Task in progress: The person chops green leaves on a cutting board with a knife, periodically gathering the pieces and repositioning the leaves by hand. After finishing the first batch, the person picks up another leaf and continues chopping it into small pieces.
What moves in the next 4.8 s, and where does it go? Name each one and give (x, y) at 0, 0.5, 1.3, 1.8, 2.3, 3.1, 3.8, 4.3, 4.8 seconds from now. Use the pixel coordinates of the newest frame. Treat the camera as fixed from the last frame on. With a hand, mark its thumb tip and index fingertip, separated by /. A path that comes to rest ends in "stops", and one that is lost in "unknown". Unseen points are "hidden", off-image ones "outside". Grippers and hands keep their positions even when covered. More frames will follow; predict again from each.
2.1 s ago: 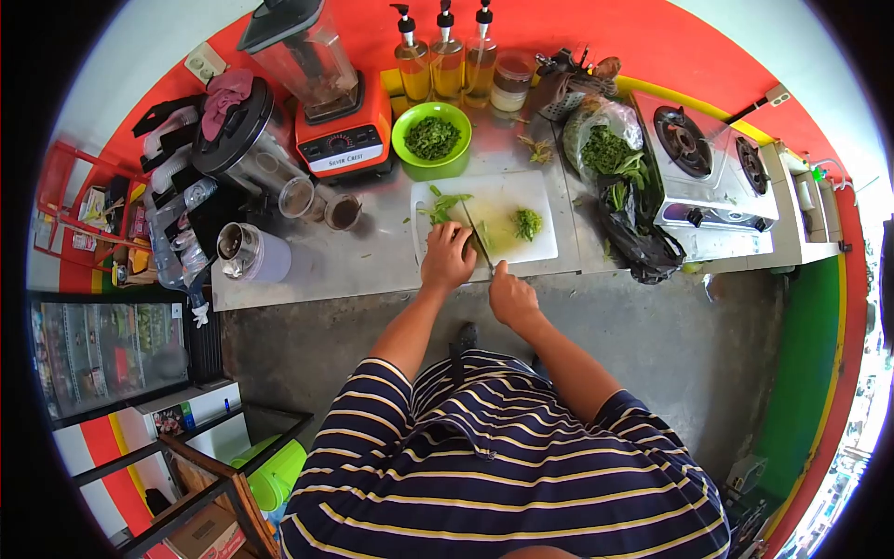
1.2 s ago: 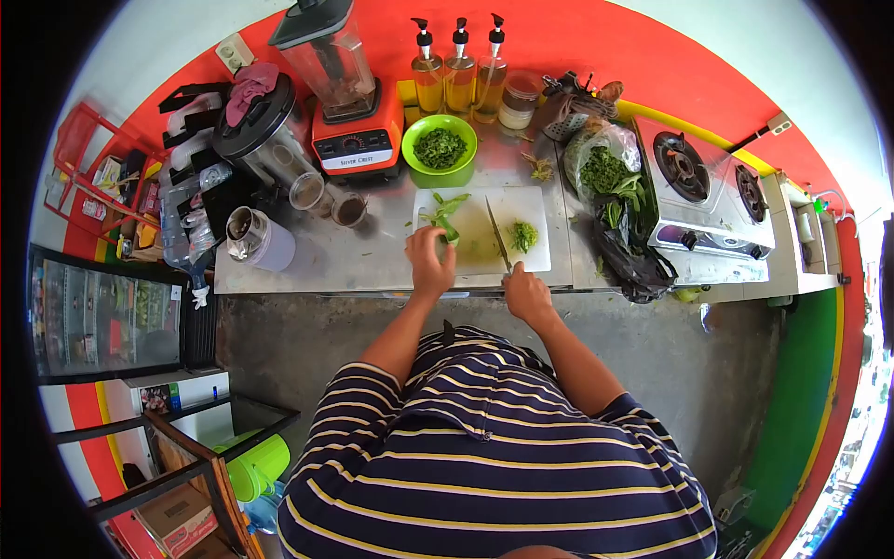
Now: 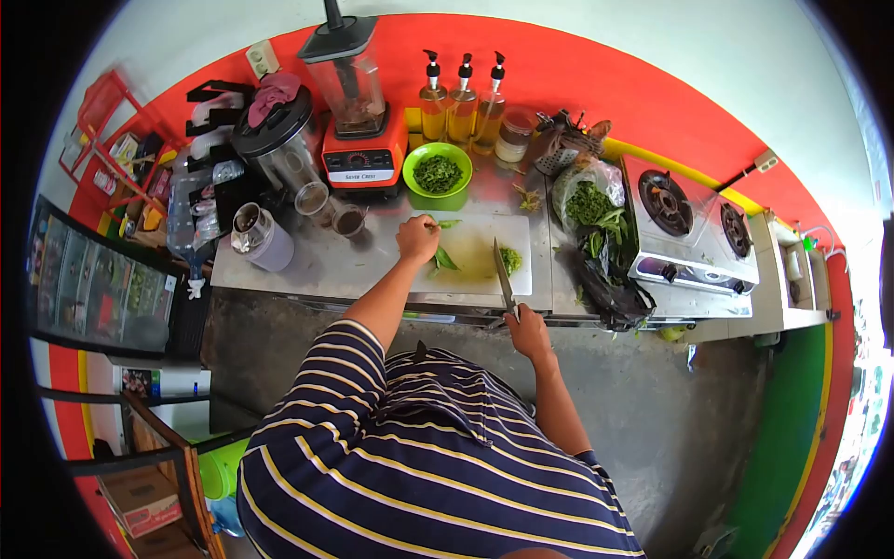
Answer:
kitchen knife: (504, 282) (478, 287) (509, 276) (505, 281) (504, 277) (487, 278) (483, 271) stops
green leaf: (446, 260) (446, 260) (446, 260) (449, 267) (466, 270) (469, 277) hidden hidden (471, 277)
left hand: (437, 229)/(433, 227) (428, 213)/(426, 212) (425, 234)/(428, 239) (449, 249)/(451, 249) (474, 268)/(471, 264) stops
right hand: (506, 312)/(518, 312) (491, 315)/(499, 317) (516, 303)/(525, 298) (518, 303)/(525, 300) (509, 300)/(519, 298) (488, 309)/(501, 310) (483, 304)/(499, 301) (478, 306)/(493, 304) (478, 305)/(491, 304)

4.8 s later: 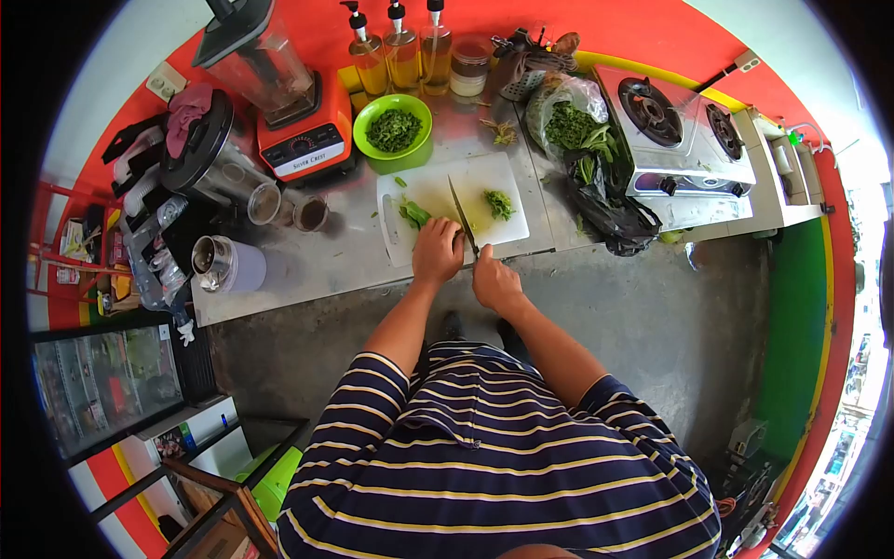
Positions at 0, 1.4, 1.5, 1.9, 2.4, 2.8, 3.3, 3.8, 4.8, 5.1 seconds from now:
kitchen knife: (465, 224) (467, 226) (466, 223) (463, 222) (463, 226) (460, 226) (458, 234) (448, 227) stops
left hand: (461, 231)/(459, 228) (464, 232)/(464, 230) (463, 232)/(464, 229) (463, 233)/(462, 228) (457, 235)/(460, 232) (458, 236)/(456, 234) (452, 238)/(453, 233) (451, 235)/(450, 232) (445, 240)/(444, 234) (446, 240)/(445, 233)
right hand: (475, 262)/(488, 257) (493, 260)/(496, 254) (492, 255)/(495, 247) (487, 256)/(493, 245) (489, 263)/(492, 250) (485, 262)/(488, 249) (482, 266)/(486, 257) (477, 263)/(480, 250) stops

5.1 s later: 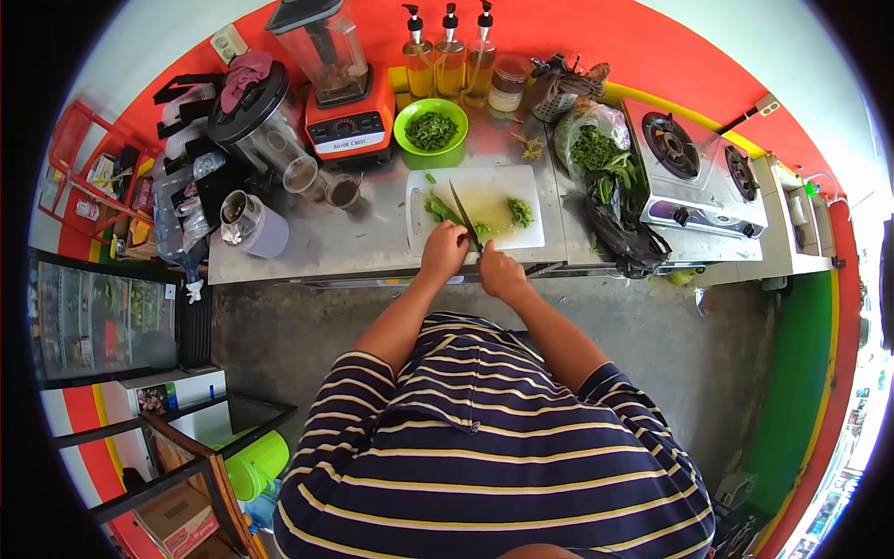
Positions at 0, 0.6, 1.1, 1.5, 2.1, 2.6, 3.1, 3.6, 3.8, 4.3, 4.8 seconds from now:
kitchen knife: (468, 224) (489, 223) (487, 223) (482, 218) (484, 221) (483, 226) (491, 222) (491, 226) (506, 218) (505, 224) (533, 211)
left hand: (466, 236)/(466, 230) (481, 231)/(482, 226) (483, 230)/(481, 224) (482, 227)/(480, 221) (481, 228)/(479, 224) (480, 226)/(478, 224) (464, 236)/(465, 227) (441, 251)/(440, 245) (440, 252)/(440, 246) (442, 225)/(437, 212) (441, 200)/(434, 204)
right hand: (488, 263)/(493, 252) (502, 256)/(511, 250) (505, 263)/(511, 252) (497, 257)/(504, 248) (498, 262)/(505, 248) (495, 263)/(502, 255) (500, 249)/(513, 248) (502, 255)/(511, 251) (513, 250)/(523, 247) (513, 255)/(522, 249) (539, 244)/(548, 246)

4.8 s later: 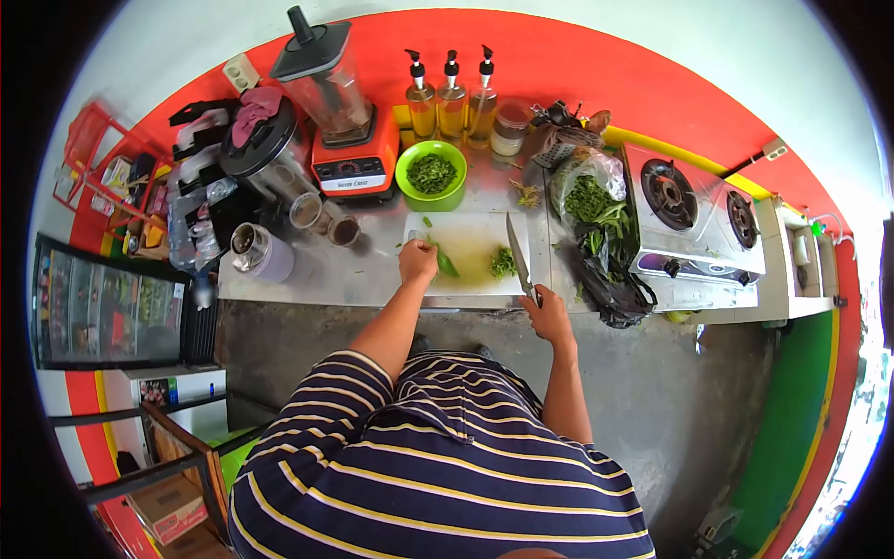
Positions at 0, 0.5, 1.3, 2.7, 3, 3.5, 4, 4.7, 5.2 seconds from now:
kitchen knife: (520, 263) (489, 282) (446, 271) (482, 268) (478, 266) (476, 266) (473, 269) stops
green leaf: (444, 261) (423, 253) (397, 276) (461, 279) stops
left hand: (435, 244)/(429, 247) (419, 232)/(416, 231) (396, 265)/(399, 265) (467, 280)/(465, 276) (466, 281)/(465, 276) (467, 281)/(461, 275) (465, 283)/(464, 279) (462, 281)/(463, 281) (461, 277)/(462, 276)
right hand: (522, 296)/(532, 297) (504, 304)/(513, 301) (455, 292)/(467, 289) (488, 298)/(501, 296) (479, 296)/(495, 291) (477, 295)/(492, 290) (479, 302)/(488, 296) (480, 305)/(487, 293) (477, 316)/(485, 294)

